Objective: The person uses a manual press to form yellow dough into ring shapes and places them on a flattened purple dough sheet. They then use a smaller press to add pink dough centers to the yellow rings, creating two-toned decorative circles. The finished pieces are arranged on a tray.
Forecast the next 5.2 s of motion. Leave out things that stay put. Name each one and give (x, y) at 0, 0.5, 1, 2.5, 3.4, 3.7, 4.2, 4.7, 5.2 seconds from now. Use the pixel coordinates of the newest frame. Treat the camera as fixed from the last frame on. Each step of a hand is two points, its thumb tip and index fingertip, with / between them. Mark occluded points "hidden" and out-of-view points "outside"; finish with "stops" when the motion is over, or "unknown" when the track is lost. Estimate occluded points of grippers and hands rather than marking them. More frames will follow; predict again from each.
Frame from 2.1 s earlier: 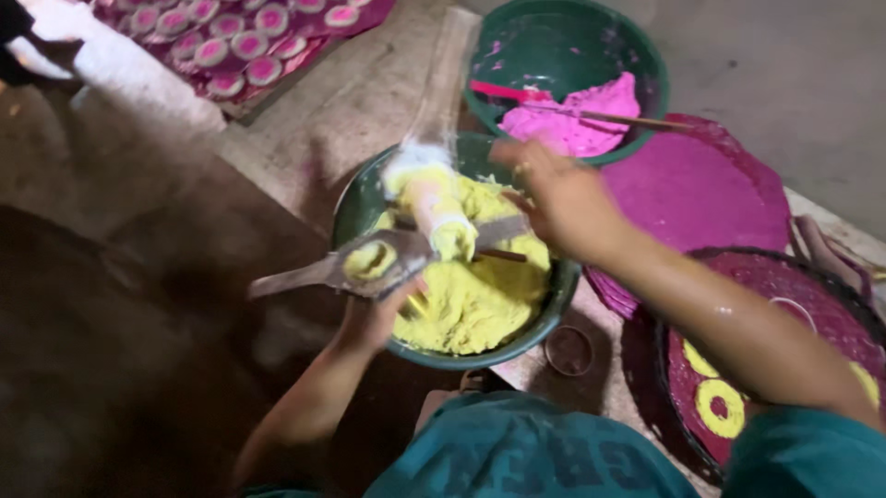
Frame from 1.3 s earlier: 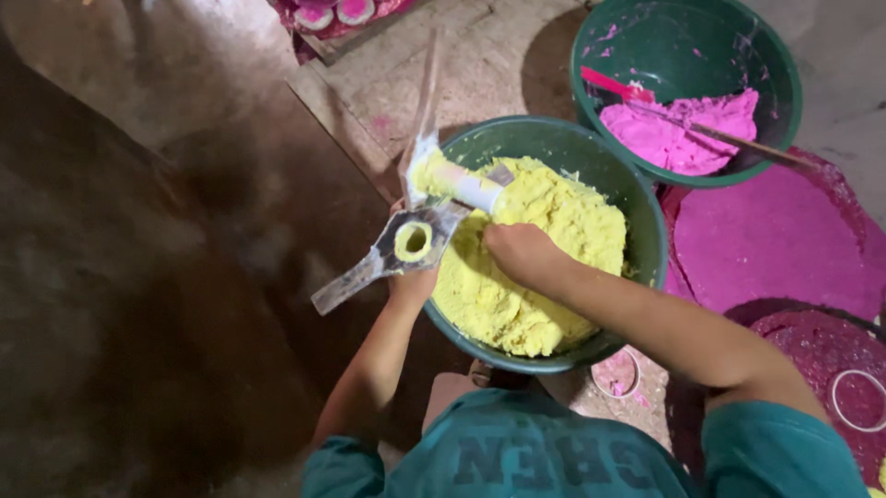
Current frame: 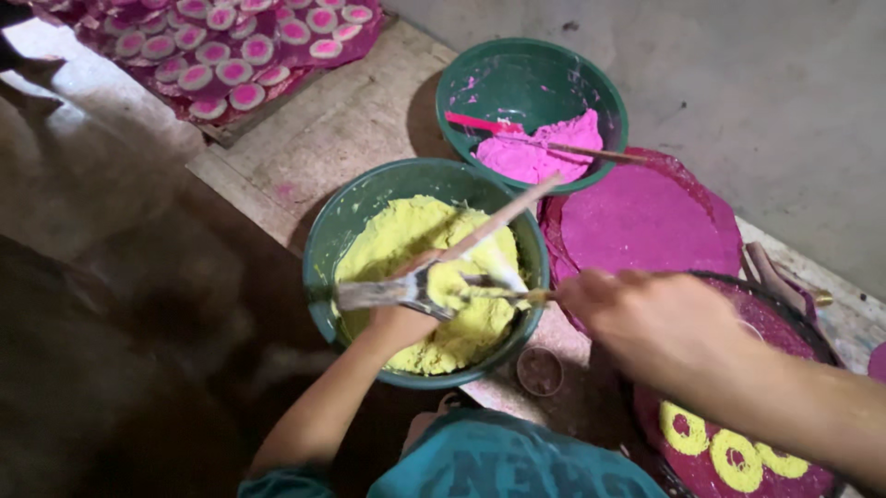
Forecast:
wooden press base with brass barrel (yellow dough): (436, 288) (420, 285) (386, 260) (553, 354) (857, 476) outside (873, 468) outside outside
wooden press plunger with white piston (yellow dough): (478, 242) (457, 232) (412, 201) (723, 357) outside outside outside outside outside
wooden-handled knife for yellow dough: (519, 295) (498, 291) (498, 273) (423, 267) stops
round black tray with purple sheet and yellow rings: (741, 394) (741, 394) (741, 394) (741, 394) (777, 402) (734, 397) (707, 390) (787, 380) (761, 373)
thin white ring mold: (745, 335) (745, 335) (745, 335) (745, 335) (745, 335) (745, 335) (745, 335) (745, 335) (692, 374)
left hand: (459, 300)/(457, 259) (446, 288)/(437, 247) (428, 261)/(416, 231) (563, 395)/(584, 370) (762, 328)/(777, 298) (656, 296)/(666, 284) (600, 392)/(599, 367) (682, 374)/(681, 311) (687, 397)/(725, 333)
right hand: (590, 317)/(569, 289) (572, 312)/(552, 287) (566, 308)/(539, 271) (743, 363)/(717, 272) outside outside outside outside outside

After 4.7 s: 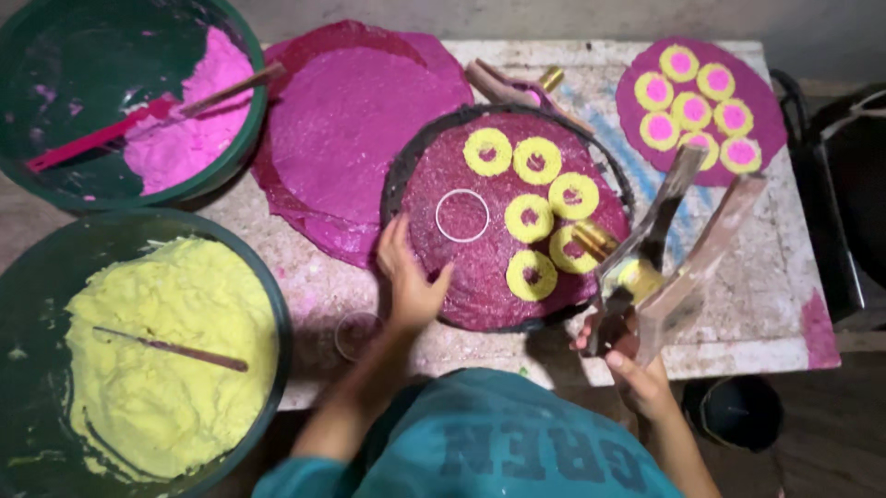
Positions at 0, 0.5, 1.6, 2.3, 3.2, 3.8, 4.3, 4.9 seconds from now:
wooden press base with brass barrel (yellow dough): (623, 266) (642, 269) (479, 265) (463, 250) (602, 227) (636, 236) (499, 226) (478, 213)
wooden press plunger with white piston (yellow dough): (667, 297) (692, 299) (507, 240) (486, 234) (654, 228) (683, 241) (525, 203) (493, 194)
thin white ring mold: (462, 216) (465, 244) (465, 270) (465, 270) (471, 265) (476, 213) (467, 221) (467, 221)
left hand: (445, 267)/(399, 220) (465, 277)/(453, 203) (376, 180)/(400, 189) (377, 173)/(393, 186) (471, 299)/(468, 226) (483, 237)/(465, 171) (411, 130)/(444, 143) (392, 147)/(408, 166)
right hand: (612, 353)/(598, 312) (623, 349)/(615, 304) (547, 253)/(560, 297) (511, 254)/(527, 266) (679, 268)/(623, 289) (700, 290)/(631, 287) (557, 216)/(563, 260) (519, 206)/(548, 222)

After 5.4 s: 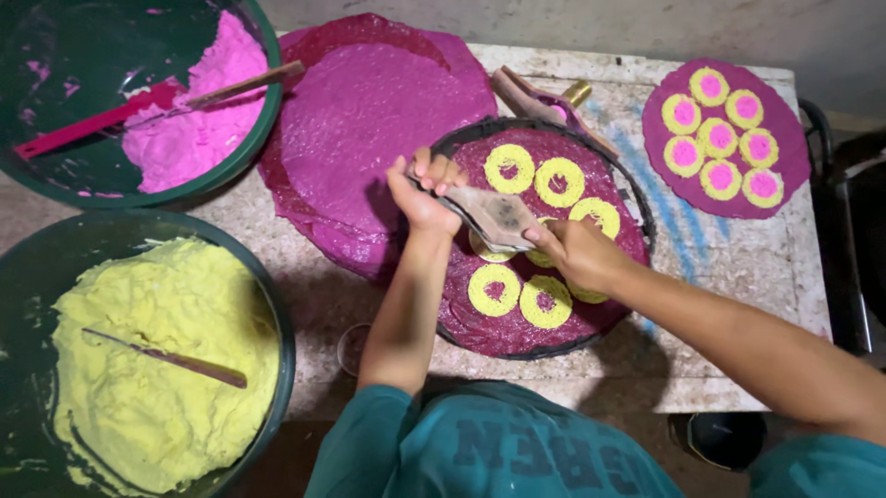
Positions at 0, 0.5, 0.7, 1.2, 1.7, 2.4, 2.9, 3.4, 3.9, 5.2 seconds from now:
wooden press base with brass barrel (yellow dough): (485, 235) (584, 201) (606, 210) (654, 252) (656, 255) (654, 260) (514, 374) outside outside outside
wooden press plunger with white piston (yellow dough): (501, 216) (620, 188) (649, 216) (688, 261) (689, 268) (686, 271) (548, 412) outside (174, 478) outside
thin white ring mold: (493, 241) (489, 234) (497, 232) (503, 229) (504, 229) (464, 178) (447, 165) stops
left hand: (402, 157)/(419, 177) (497, 222)/(472, 185) (511, 257)/(485, 199) (509, 249)/(519, 238) (522, 256)/(501, 204) (486, 207)/(448, 145) (565, 434)/(568, 397) outside outside outside
right hand: (528, 232)/(547, 248) (652, 217)/(647, 248) (677, 252)/(639, 266) (707, 302)/(654, 316) (710, 307)/(656, 313) (704, 314)/(656, 317) (596, 458)/(622, 393) outside (220, 400)/(170, 411) (81, 321)/(81, 308)

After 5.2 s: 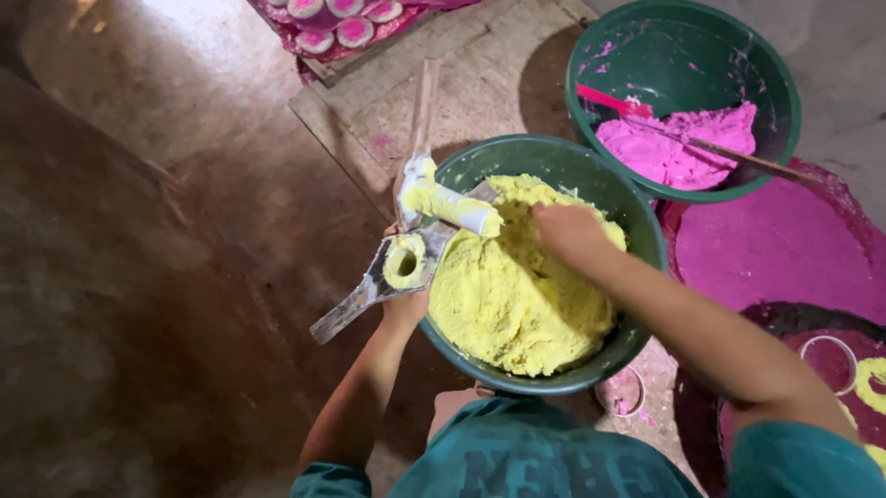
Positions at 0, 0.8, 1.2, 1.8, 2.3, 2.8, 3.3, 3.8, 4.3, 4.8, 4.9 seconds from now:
wooden press base with brass barrel (yellow dough): (403, 261) (400, 251) (402, 242) (551, 310) (544, 286) (542, 274) (551, 314) (539, 306) (504, 291) (531, 266) (520, 260)
wooden press plunger with white piston (yellow dough): (426, 194) (418, 183) (420, 172) (623, 270) (595, 205) (580, 170) (626, 273) (612, 259) (554, 209) (558, 163) (551, 168)
wooden-handled knife for yellow dough: hidden (496, 307) (499, 309) (591, 313) (577, 266) (585, 299) (583, 300) (581, 301) (581, 273) (578, 289) (554, 292)
left hand: (433, 258)/(415, 230) (429, 249)/(407, 220) (432, 241)/(409, 212) (570, 333)/(580, 280) (559, 288)/(541, 229) (565, 272)/(532, 214) (598, 333)/(595, 267) (559, 324)/(570, 267) (543, 286)/(531, 243) (555, 274)/(531, 218) (544, 258)/(511, 200)
right hand: (541, 230)/(543, 222) (521, 331)/(492, 298) (537, 334)/(512, 307) (661, 358)/(637, 326) (658, 345)/(639, 313) (628, 351)/(624, 317) (640, 360)/(622, 331) (645, 360)/(638, 340) (665, 359)/(653, 306) (614, 323)/(606, 307) (603, 340)/(596, 323)

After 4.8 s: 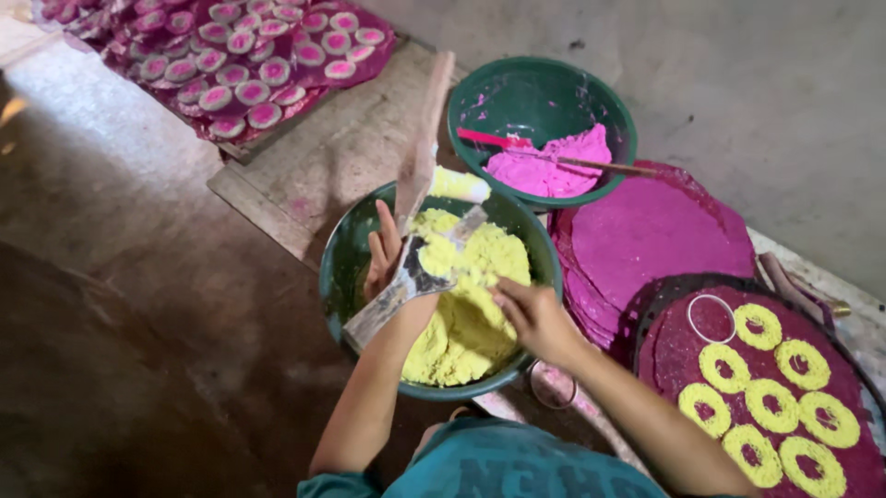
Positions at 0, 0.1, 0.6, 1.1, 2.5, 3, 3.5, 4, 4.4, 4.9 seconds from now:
wooden press base with brass barrel (yellow dough): (422, 266) (412, 262) (505, 331) (583, 456) (701, 423) (685, 397) (655, 385) (642, 356) (677, 381) (676, 373)
wooden press plunger with white piston (yellow dough): (425, 177) (421, 182) (580, 260) outside (774, 465) (751, 395) (697, 377) (680, 360) (713, 370) (718, 372)
wooden-handled knife for yellow dough: (485, 286) (465, 294) (447, 291) stops
thin white ring mold: (712, 318) (712, 318) (712, 318) (712, 318) (712, 318) (712, 318) (712, 318) (712, 318) (712, 318) (653, 366)
left hand: (444, 268)/(414, 225) (433, 257)/(395, 213) (525, 360)/(546, 352) outside/(691, 483) (678, 347)/(675, 311) (709, 246)/(728, 253) (656, 248)/(671, 260) (653, 231)/(664, 247) (671, 249)/(685, 262) (668, 302)/(667, 326)
right hand: (496, 299)/(490, 288) (490, 315)/(485, 303) (656, 304)/(624, 236) outside outside/(777, 474) (839, 402)/(787, 444) (778, 374)/(762, 429) (754, 364)/(739, 389) (785, 374)/(768, 403) (790, 391)/(769, 407)

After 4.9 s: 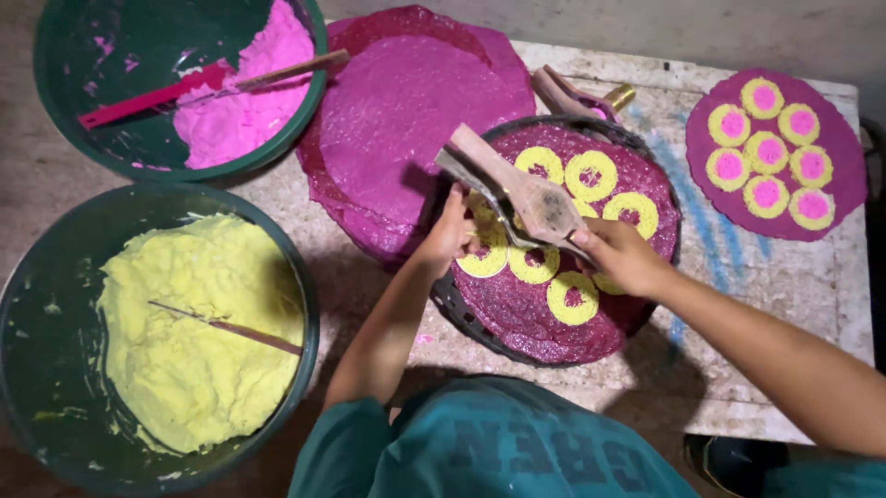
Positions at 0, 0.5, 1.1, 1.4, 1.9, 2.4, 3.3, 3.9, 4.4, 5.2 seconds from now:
wooden press base with brass barrel (yellow dough): (515, 228) (576, 205) (600, 224) (446, 151) (423, 140) (400, 156) stops
wooden press plunger with white piston (yellow dough): (545, 208) (628, 228) (646, 237) (414, 130) (395, 128) (371, 152) stops
thin white ring mold: (480, 252) (485, 250) (387, 304) (380, 305) (371, 299) stops
small wooden press with brass barrel (pink dough): (581, 101) (581, 101) (581, 101) (581, 101) (581, 101) (616, 104) (531, 223) (499, 220) (520, 184) (532, 210)
left hand: (456, 190)/(475, 204) (491, 276)/(462, 212) (412, 327)/(358, 282) (402, 332)/(350, 300) (460, 308)/(441, 281) (461, 298)/(450, 272) (429, 138)/(452, 125) (407, 158)/(418, 174) (424, 110)/(436, 130) (451, 129)/(456, 151)
right hand: (577, 234)/(573, 249) (647, 279)/(597, 272) (638, 299)/(601, 272) (418, 211)/(437, 191) (370, 206)/(408, 167) (652, 114)/(660, 116) (589, 238)/(568, 269) (535, 231)/(550, 262) (558, 198)/(564, 223) (575, 227)/(575, 261)

